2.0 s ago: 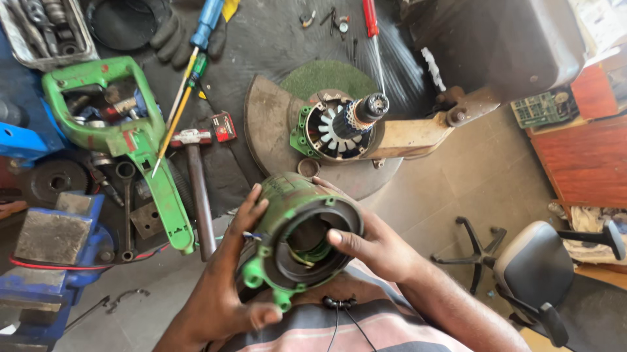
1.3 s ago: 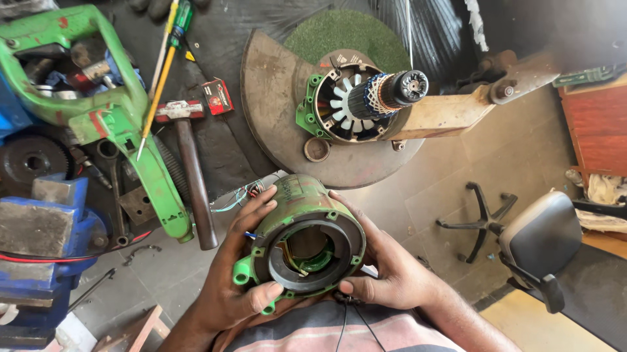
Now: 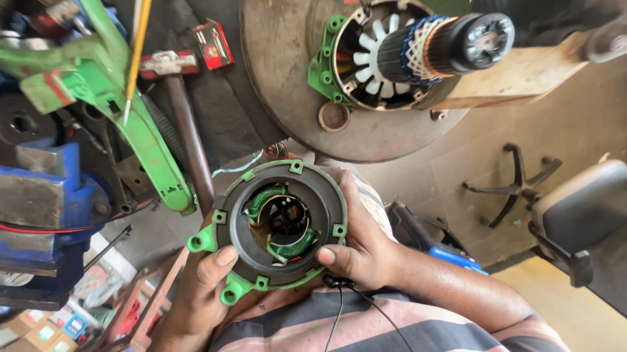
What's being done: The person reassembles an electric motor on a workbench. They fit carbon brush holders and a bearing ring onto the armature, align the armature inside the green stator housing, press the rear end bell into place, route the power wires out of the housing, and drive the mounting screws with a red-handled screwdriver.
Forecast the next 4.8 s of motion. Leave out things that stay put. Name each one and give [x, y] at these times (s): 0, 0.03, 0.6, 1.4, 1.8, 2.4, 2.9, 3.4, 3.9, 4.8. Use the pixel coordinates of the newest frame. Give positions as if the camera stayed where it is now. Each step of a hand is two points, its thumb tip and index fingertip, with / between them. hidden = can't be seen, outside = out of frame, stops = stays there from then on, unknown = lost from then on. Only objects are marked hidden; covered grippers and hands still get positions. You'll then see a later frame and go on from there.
green stator housing: [279, 225] [278, 224] [297, 245] [307, 250] [304, 248] [299, 266] [334, 335] outside [273, 245] [189, 304]
left hand: [225, 251]/[249, 205] [225, 250]/[249, 208] [266, 279]/[261, 204] [271, 317]/[283, 247] [272, 302]/[277, 214] [262, 305]/[274, 223] outside/[241, 272] outside/[229, 268] [257, 287]/[217, 226] outside/[113, 168]
right hand: [323, 257]/[312, 169] [320, 255]/[311, 169] [344, 268]/[322, 190] [355, 326]/[349, 241] [346, 306]/[341, 212] [334, 314]/[331, 216] [457, 332]/[345, 266] [265, 262]/[244, 247] [324, 301]/[294, 260] unknown

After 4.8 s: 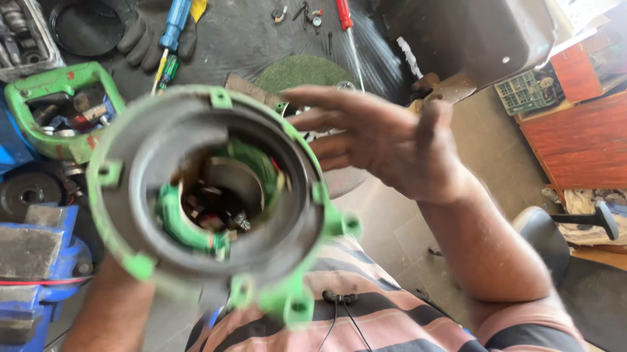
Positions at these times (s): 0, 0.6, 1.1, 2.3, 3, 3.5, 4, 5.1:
green stator housing: [211, 196] [315, 95] [405, 9] outside outside [420, 38] [392, 52] [366, 81]
left hand: [168, 228]/[174, 128] [260, 13]/outside [373, 57]/[354, 45] [458, 14]/[408, 69] outside [352, 65]/[306, 28] [332, 73]/[294, 42] [317, 87]/[286, 64]
right hand: [446, 116]/[301, 96] outside/[324, 23] [436, 111]/[381, 27] outside outside outside [410, 109]/outside [373, 125]/[376, 31]

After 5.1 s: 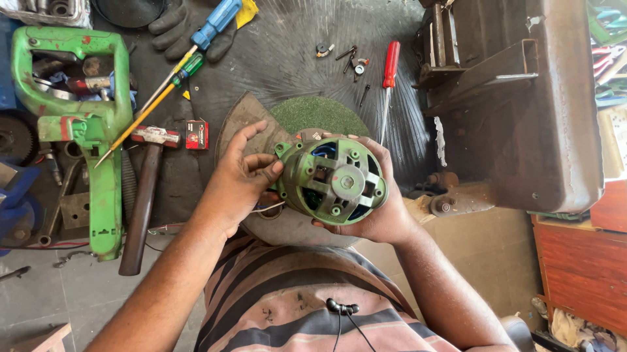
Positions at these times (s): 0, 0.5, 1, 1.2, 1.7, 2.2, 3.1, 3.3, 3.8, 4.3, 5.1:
green stator housing: [333, 179] [335, 177] [327, 175] [323, 174] [327, 173] [319, 178] [288, 171] [289, 169] [302, 179] [274, 165] [266, 136]
left hand: [282, 165]/[265, 126] [238, 163]/[241, 139] [256, 176]/[258, 159] [250, 168]/[250, 161] [255, 166]/[257, 157] [247, 169]/[253, 141] [240, 172]/[250, 138] [243, 172]/[254, 141] [241, 166]/[249, 136] [251, 171]/[257, 128] [242, 152]/[250, 114]
right hand: [320, 229]/[356, 138] [327, 226]/[360, 137] [313, 221]/[344, 137] [310, 217]/[341, 131] [333, 201]/[342, 136] [283, 246]/[333, 90] [269, 200]/[301, 119] [268, 195]/[294, 114] [224, 203]/[280, 95] [250, 121]/[277, 132] [260, 126]/[267, 111]

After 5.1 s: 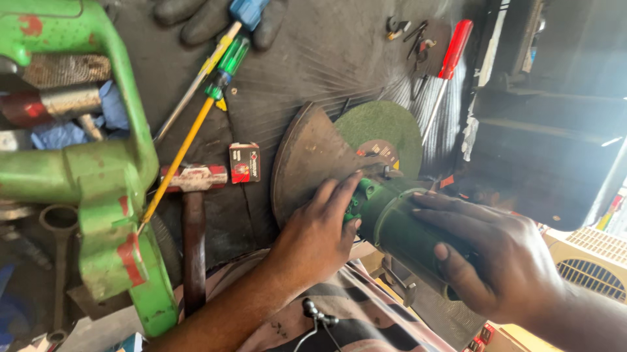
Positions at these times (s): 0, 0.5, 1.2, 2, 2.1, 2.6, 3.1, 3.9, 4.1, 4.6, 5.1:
green stator housing: [411, 227] [407, 251] [406, 258] [438, 254] [438, 254] [450, 257] [460, 261] [479, 276] [486, 281] [549, 320] [525, 270]
left hand: [359, 223]/[357, 169] [359, 237]/[356, 189] [351, 235]/[352, 191] [407, 279]/[415, 255] [439, 313]/[443, 299] [478, 321]/[457, 299] [471, 305]/[459, 292] [467, 302]/[455, 288] [460, 302]/[446, 292] [517, 327]/[599, 303] [523, 269]/[574, 236]
right hand: [443, 250]/[424, 209] [447, 264]/[435, 232] [456, 261]/[450, 239] [546, 318]/[502, 254] [536, 332]/[506, 260] [466, 311]/[507, 267] [469, 297]/[501, 265] [471, 293]/[494, 269] [472, 299]/[499, 266] [453, 263]/[473, 224] [430, 256]/[453, 222]

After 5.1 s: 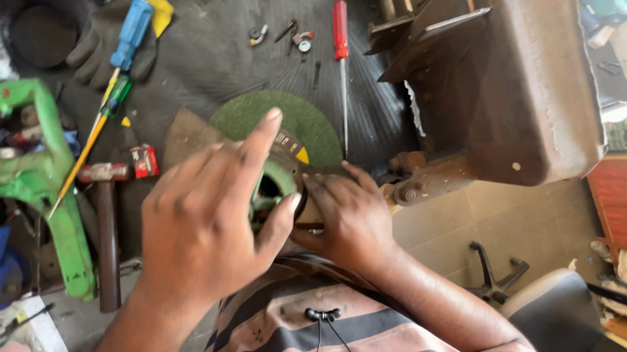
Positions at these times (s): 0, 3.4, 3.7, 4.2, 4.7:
green stator housing: [274, 188] hidden [223, 182] stops
bunch of long black mounting screws: [288, 32] hidden hidden hidden [276, 65]
left hand: [293, 193]/[273, 105] [316, 86]/[326, 69] [314, 64]/[323, 60] [305, 102]/[315, 110] [280, 84]/[281, 72]
right hand: [296, 229]/[305, 177] [316, 210]/[306, 190] [311, 209]/[321, 184] [297, 201]/[311, 181] [330, 201]/[336, 189]

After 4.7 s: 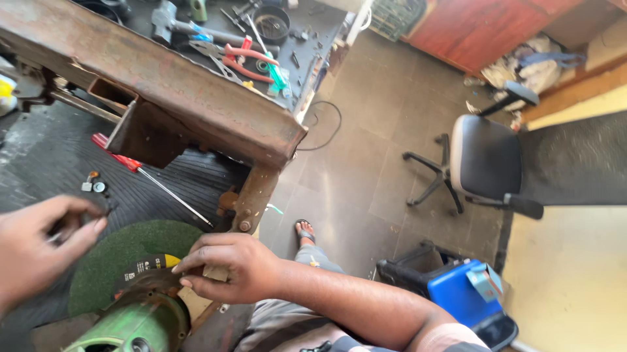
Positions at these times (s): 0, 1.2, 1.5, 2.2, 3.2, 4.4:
bunch of long black mounting screws: [83, 217] [340, 200] [336, 195] [346, 233] [305, 302] hidden
single dark screw: hidden hidden [333, 53] [350, 194] [337, 140] [328, 4]
left hand: [99, 228]/[91, 219] [343, 206]/[351, 192] [334, 196]/[336, 186] [297, 241]/[332, 198] [300, 296]/[304, 288] [316, 109]/[330, 115]
right hand: [191, 286]/[184, 275] [308, 54]/[314, 35] [326, 56]/[318, 46] [358, 191]/[348, 188] [346, 136]/[342, 134] [337, 2]/outside

